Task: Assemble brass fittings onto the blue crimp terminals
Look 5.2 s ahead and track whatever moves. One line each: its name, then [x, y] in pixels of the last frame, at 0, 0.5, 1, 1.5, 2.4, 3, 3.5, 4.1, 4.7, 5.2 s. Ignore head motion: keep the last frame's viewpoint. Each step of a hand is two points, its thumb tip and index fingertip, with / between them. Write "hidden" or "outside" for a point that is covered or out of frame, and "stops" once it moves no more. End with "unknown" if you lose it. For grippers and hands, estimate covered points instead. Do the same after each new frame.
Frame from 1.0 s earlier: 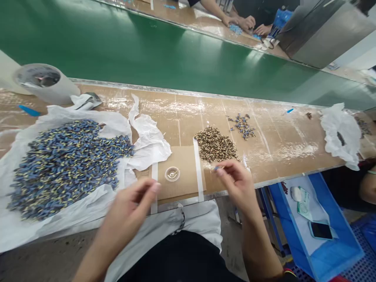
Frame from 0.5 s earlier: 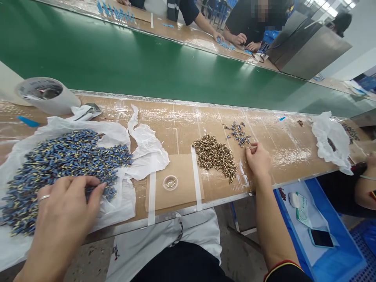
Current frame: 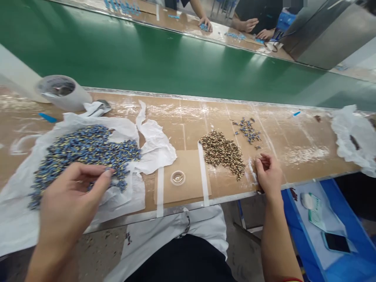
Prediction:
blue crimp terminal: [111, 170] [124, 180] [139, 187] [164, 190] [167, 192] [169, 193] [170, 195] stops
thin wooden toothpick: hidden hidden hidden hidden [182, 177] [178, 179] [179, 185] [171, 192] stops
left hand: [113, 174]/[106, 173] [123, 183]/[118, 183] [134, 187]/[138, 190] [162, 192]/[166, 191] [166, 193]/[169, 191] [168, 195]/[171, 194] [169, 198]/[171, 197] stops
right hand: [259, 160]/[261, 155] [259, 164]/[260, 160] [259, 164]/[259, 161] [260, 164]/[259, 161] [187, 176]/[186, 175] [184, 179]/[182, 182] [186, 184]/[185, 182] [177, 191]/[174, 193] [175, 192]/[173, 195] [175, 193]/[171, 196]

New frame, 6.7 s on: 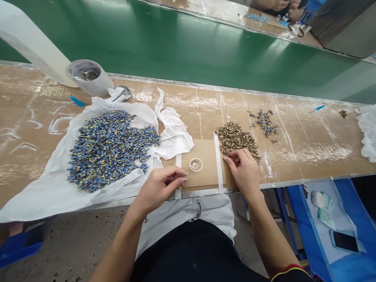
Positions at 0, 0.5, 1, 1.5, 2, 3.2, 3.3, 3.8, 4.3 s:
blue crimp terminal: [186, 178] [186, 178] [186, 179] [199, 184] [209, 182] [202, 192] [202, 193] [205, 190] [207, 189]
small brass fitting: hidden hidden [234, 157] [237, 159] [214, 179] [205, 190] [204, 191] [208, 187] [211, 185]
left hand: [185, 180]/[186, 179] [186, 180]/[186, 179] [186, 181]/[186, 180] [197, 187]/[201, 184] [207, 186]/[208, 188] [193, 196]/[198, 203] [193, 197]/[197, 205] [201, 193]/[202, 198] [206, 193]/[208, 194]
right hand: [227, 157]/[230, 158] [224, 153]/[229, 153] [237, 160]/[233, 157] [239, 162]/[236, 161] [217, 184]/[216, 183] [208, 195]/[210, 199] [207, 196]/[210, 201] [212, 191]/[212, 192] [214, 189]/[216, 191]

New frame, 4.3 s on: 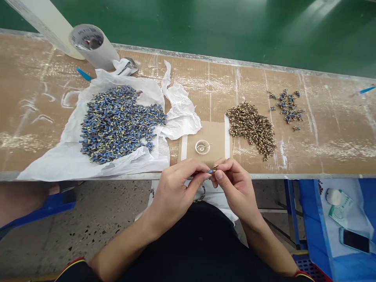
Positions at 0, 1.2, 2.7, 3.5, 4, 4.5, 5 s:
blue crimp terminal: [210, 172] [207, 177] [193, 165] [187, 159] [189, 159] stops
thin wooden toothpick: [233, 143] [233, 143] [233, 143] [201, 145] [203, 145] [207, 149] [199, 157]
small brass fitting: [214, 168] [211, 173] [228, 149] hidden hidden hidden hidden
left hand: [208, 175]/[210, 176] [200, 175]/[202, 183] [196, 169]/[194, 170] [187, 160]/[191, 159] [190, 162]/[193, 162] [191, 165]/[195, 164] [192, 165]/[195, 164]
right hand: [218, 172]/[219, 174] [213, 177]/[217, 182] [232, 153]/[229, 154] [207, 146]/[203, 146] [210, 146]/[205, 148] [215, 150]/[212, 150] [209, 157]/[205, 156]

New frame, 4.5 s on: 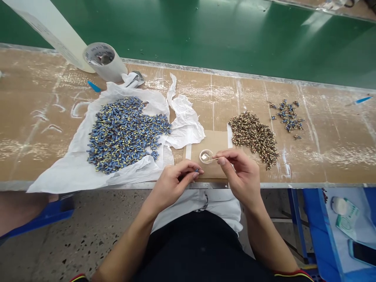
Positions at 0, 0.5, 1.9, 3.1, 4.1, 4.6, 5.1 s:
blue crimp terminal: [198, 171] [197, 170] [195, 170] [200, 173] [207, 176] [209, 179] [211, 181]
thin wooden toothpick: [213, 159] [206, 167] [213, 156] [237, 153] stops
small brass fitting: hidden hidden hidden [230, 162] [212, 173] [213, 177] [214, 178]
left hand: [197, 174]/[201, 173] [198, 174]/[201, 173] [196, 172]/[199, 172] [200, 177]/[202, 173] [206, 179]/[208, 179] [204, 179]/[206, 183] [206, 181]/[208, 187]
right hand: [221, 160]/[218, 160] [215, 167]/[211, 166] [220, 157]/[216, 159] [232, 164]/[233, 165] [214, 178]/[215, 178] [214, 181]/[219, 187] [215, 182]/[221, 189]

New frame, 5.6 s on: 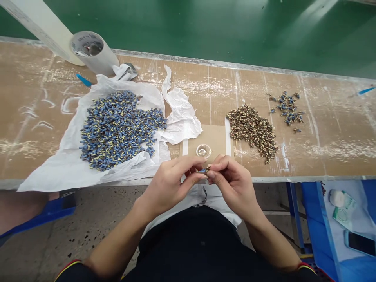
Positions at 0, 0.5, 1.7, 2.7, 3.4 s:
blue crimp terminal: [203, 171] [202, 171] [213, 232] outside [190, 233]
small brass fitting: [208, 168] [206, 168] [216, 227] outside [192, 229]
left hand: [202, 174]/[206, 165] [201, 174]/[202, 182] [206, 235]/[210, 253] outside [185, 237]/[185, 256]
right hand: [211, 173]/[214, 176] [210, 174]/[209, 169] [219, 233]/[214, 243] outside [194, 236]/[192, 245]

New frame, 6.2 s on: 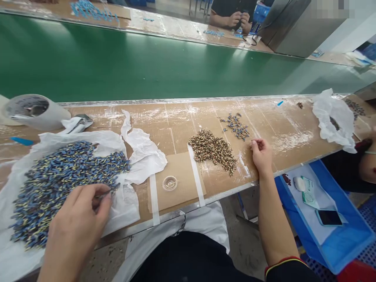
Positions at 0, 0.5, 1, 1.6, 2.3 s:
thin wooden toothpick: [204, 174] [204, 174] [204, 174] [182, 184] [174, 186]
blue crimp terminal: [110, 193] [112, 197] [149, 198] [152, 201] [157, 201]
left hand: [105, 194]/[105, 192] [113, 197]/[108, 196] [149, 200]/[148, 197] [153, 202]/[154, 200] [157, 202]/[159, 199]
right hand: [252, 142]/[251, 142] [251, 145]/[253, 145] [242, 152]/[242, 151] [178, 188]/[177, 185] [171, 186]/[166, 189]

